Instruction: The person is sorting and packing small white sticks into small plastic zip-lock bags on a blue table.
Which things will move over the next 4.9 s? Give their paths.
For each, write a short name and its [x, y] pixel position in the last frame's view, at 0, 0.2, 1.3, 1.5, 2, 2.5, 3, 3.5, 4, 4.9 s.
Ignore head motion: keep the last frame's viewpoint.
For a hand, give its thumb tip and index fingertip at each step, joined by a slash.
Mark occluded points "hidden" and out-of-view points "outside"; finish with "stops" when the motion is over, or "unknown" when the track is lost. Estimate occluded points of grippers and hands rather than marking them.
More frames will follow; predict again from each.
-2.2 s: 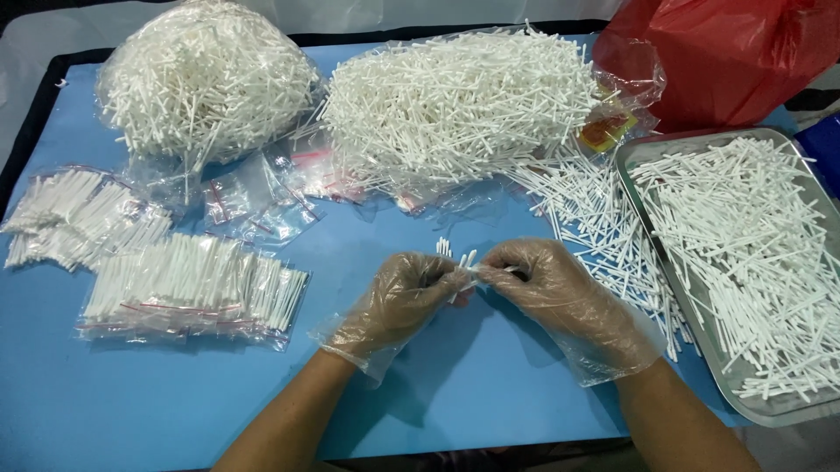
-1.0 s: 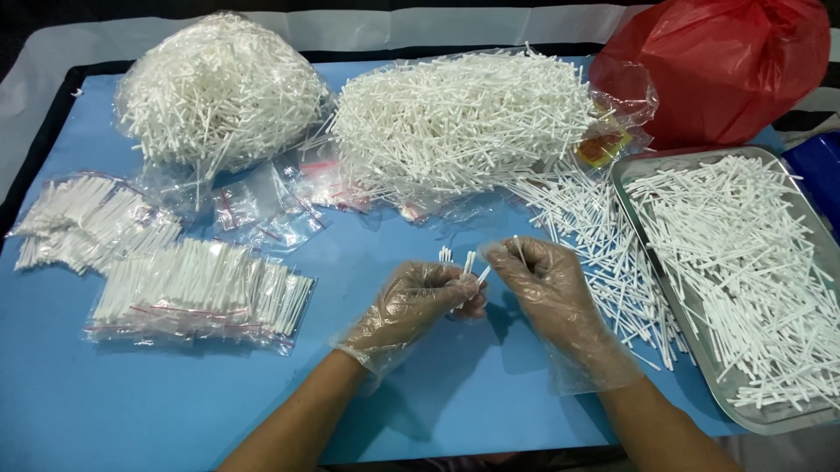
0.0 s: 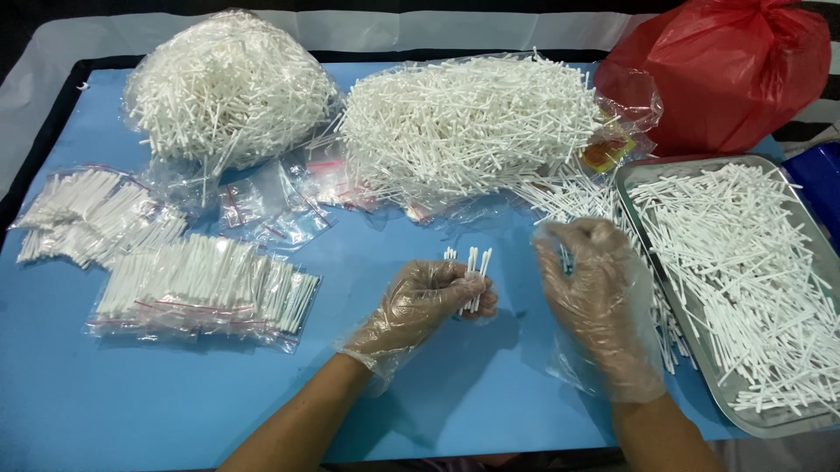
small bunch of white cotton swabs: [474, 279] [479, 281] [483, 280] [485, 280] [495, 268] [475, 279] hidden hidden hidden hidden
small stack of white cotton swabs: [450, 256] [450, 256] [450, 256] [450, 256] [450, 256] [450, 256] [466, 275] [461, 275] [458, 274] [471, 277]
left hand: [492, 276]/[493, 288] [501, 282]/[499, 289] [501, 283]/[505, 298] [500, 285]/[504, 298] [475, 264]/[479, 269] [460, 307]/[434, 284] [479, 303]/[442, 282] [470, 284]/[453, 270] [479, 293]/[475, 280] [498, 273]/[524, 293]
right hand: [540, 244]/[549, 226] [487, 266]/[489, 273] [479, 272]/[488, 295] [483, 272]/[489, 293] [482, 254]/[483, 284] [464, 260]/[473, 268] [482, 267]/[484, 260] [561, 253]/[577, 254] [565, 251]/[563, 260] [519, 312]/[515, 318]

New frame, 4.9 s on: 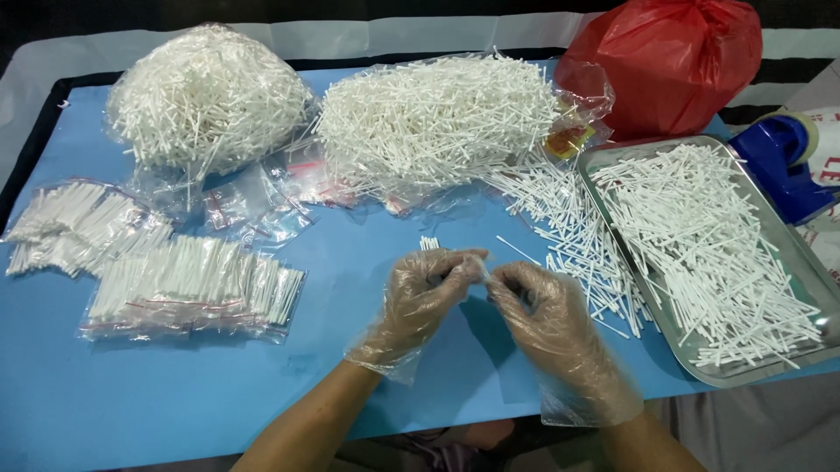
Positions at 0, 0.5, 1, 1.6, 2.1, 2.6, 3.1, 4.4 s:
small bunch of white cotton swabs: [480, 271] [481, 272] [494, 279] [536, 255] [523, 267] [513, 256] [518, 269] [519, 267]
left hand: [464, 247]/[489, 265] [474, 252]/[475, 274] [496, 275]/[492, 293] [542, 246]/[534, 267] [526, 258]/[522, 279] [516, 246]/[519, 268] [520, 257]/[524, 274] [528, 266]/[533, 270]
right hand: [486, 282]/[484, 289] [531, 271]/[491, 292] [506, 308]/[510, 312] [564, 287]/[577, 291] [554, 281]/[563, 283] [576, 280]/[577, 283] [571, 273]/[562, 288] [552, 277]/[546, 283]

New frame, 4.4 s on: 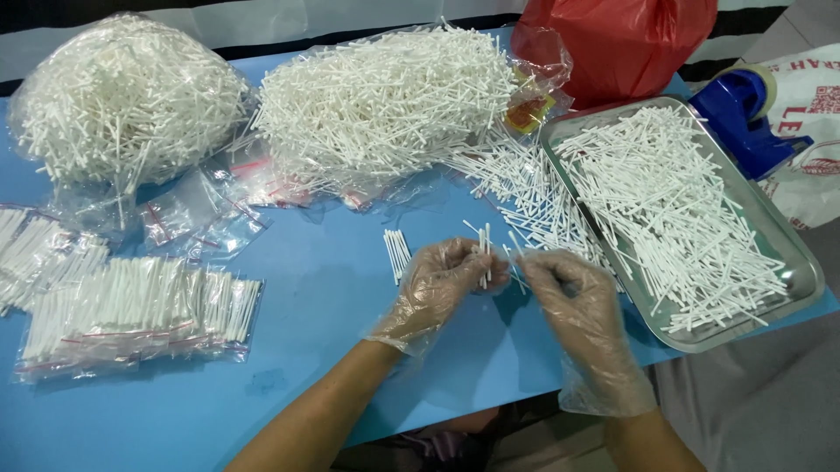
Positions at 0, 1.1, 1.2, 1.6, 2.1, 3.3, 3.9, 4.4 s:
small bunch of white cotton swabs: [484, 256] [486, 260] [487, 260] [451, 228] [447, 229] [473, 247] [465, 243] [488, 257]
left hand: [494, 253]/[499, 256] [499, 257]/[505, 269] [499, 261]/[505, 270] [455, 225]/[464, 230] [448, 225]/[458, 233] [473, 245]/[488, 258] [463, 236]/[481, 250] [484, 254]/[496, 271]
right hand: [518, 264]/[513, 270] [484, 285]/[489, 259] [483, 286]/[488, 258] [528, 281]/[541, 260] [524, 275]/[537, 277] [521, 268]/[522, 267] [521, 262]/[522, 267] [499, 263]/[501, 263]

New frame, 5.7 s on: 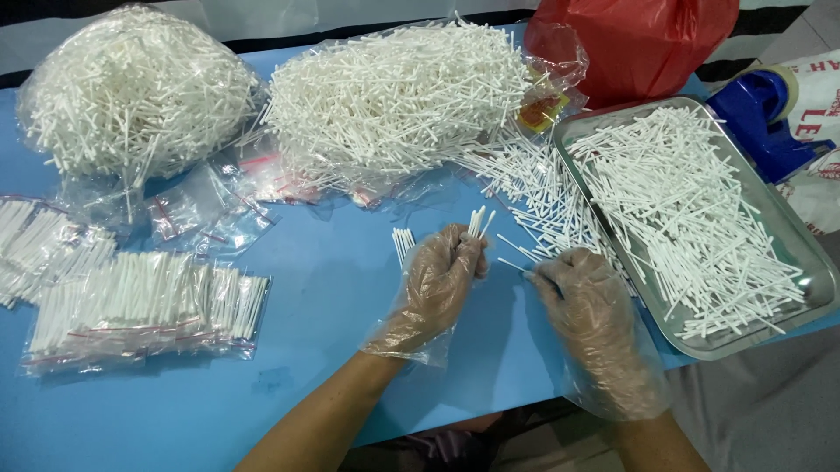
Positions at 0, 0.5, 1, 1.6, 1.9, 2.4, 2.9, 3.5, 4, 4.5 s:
small stack of white cotton swabs: [404, 248] [404, 248] [404, 248] [404, 248] [404, 248] [406, 262] [418, 259] [424, 249] [415, 239] [415, 239]
small bunch of white cotton swabs: [478, 233] [488, 240] [493, 244] [507, 252] [515, 258] [437, 248] hidden hidden hidden hidden
left hand: [471, 233]/[483, 252] [488, 238]/[501, 261] [495, 241]/[504, 259] [511, 258]/[508, 283] [515, 277]/[507, 295] [406, 255]/[403, 278] [415, 262]/[400, 265] [421, 282]/[415, 252] [417, 273]/[419, 252] [459, 255]/[465, 225]
right hand: [535, 276]/[543, 274] [530, 272]/[512, 257] [520, 278]/[518, 289] [509, 265]/[507, 277] [511, 268]/[508, 282] [436, 241]/[445, 263] [433, 253]/[437, 269] [449, 276]/[438, 267] [552, 248]/[567, 239] [557, 231]/[560, 236]

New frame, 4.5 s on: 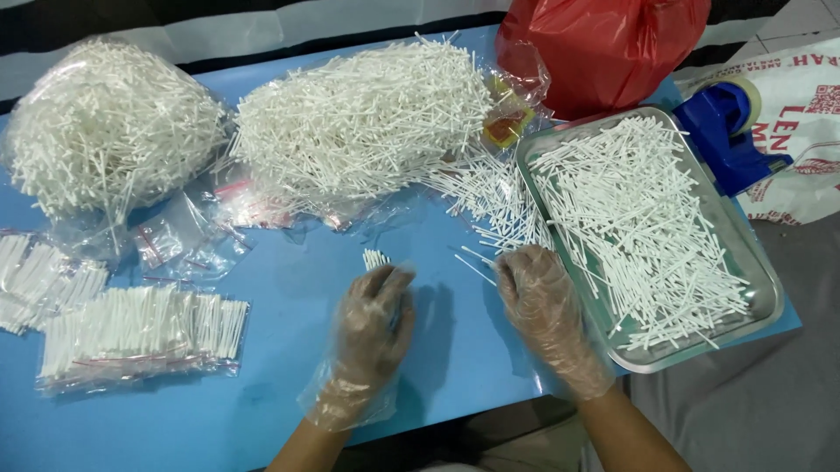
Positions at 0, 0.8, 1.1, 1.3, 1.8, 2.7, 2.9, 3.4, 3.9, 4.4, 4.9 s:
small bunch of white cotton swabs: hidden [438, 268] [429, 268] [410, 265] [417, 275] [447, 309] [445, 308] [421, 274] [419, 271] [416, 270] [429, 282]
left hand: [405, 295]/[409, 268] [443, 265]/[451, 270] [428, 266]/[440, 277] [410, 264]/[424, 274] [414, 275]/[429, 278] [457, 309]/[461, 329] [454, 303]/[462, 323] [425, 267]/[438, 275] [420, 269]/[435, 275] [418, 267]/[431, 270] [435, 274]/[445, 283]
right hand: [499, 265]/[502, 269] [489, 288]/[492, 286] [475, 308]/[483, 285] [479, 305]/[483, 304] [492, 310]/[523, 325] [445, 296]/[445, 276] [449, 286]/[442, 274] [479, 277]/[491, 269] [479, 268]/[489, 269] [462, 257]/[469, 264] [436, 265]/[432, 262]

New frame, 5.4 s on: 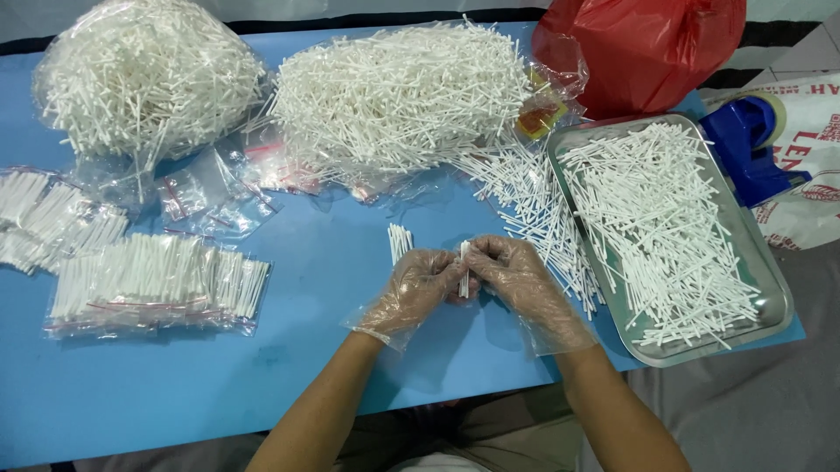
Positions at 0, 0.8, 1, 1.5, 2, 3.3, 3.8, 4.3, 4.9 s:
left hand: [485, 263]/[480, 282] [478, 266]/[482, 267] [480, 265]/[480, 267] [478, 264]/[481, 271] [472, 266]/[482, 271] [470, 269]/[475, 290] [466, 270]/[469, 297] [479, 275]/[485, 292] [443, 279]/[433, 290]
right hand: [454, 252]/[452, 259] [457, 252]/[457, 264] [460, 254]/[459, 264] [528, 244]/[534, 238] [517, 244]/[523, 239] [458, 258]/[462, 251] [506, 238]/[508, 210] [468, 245]/[455, 230] [429, 261]/[447, 291]

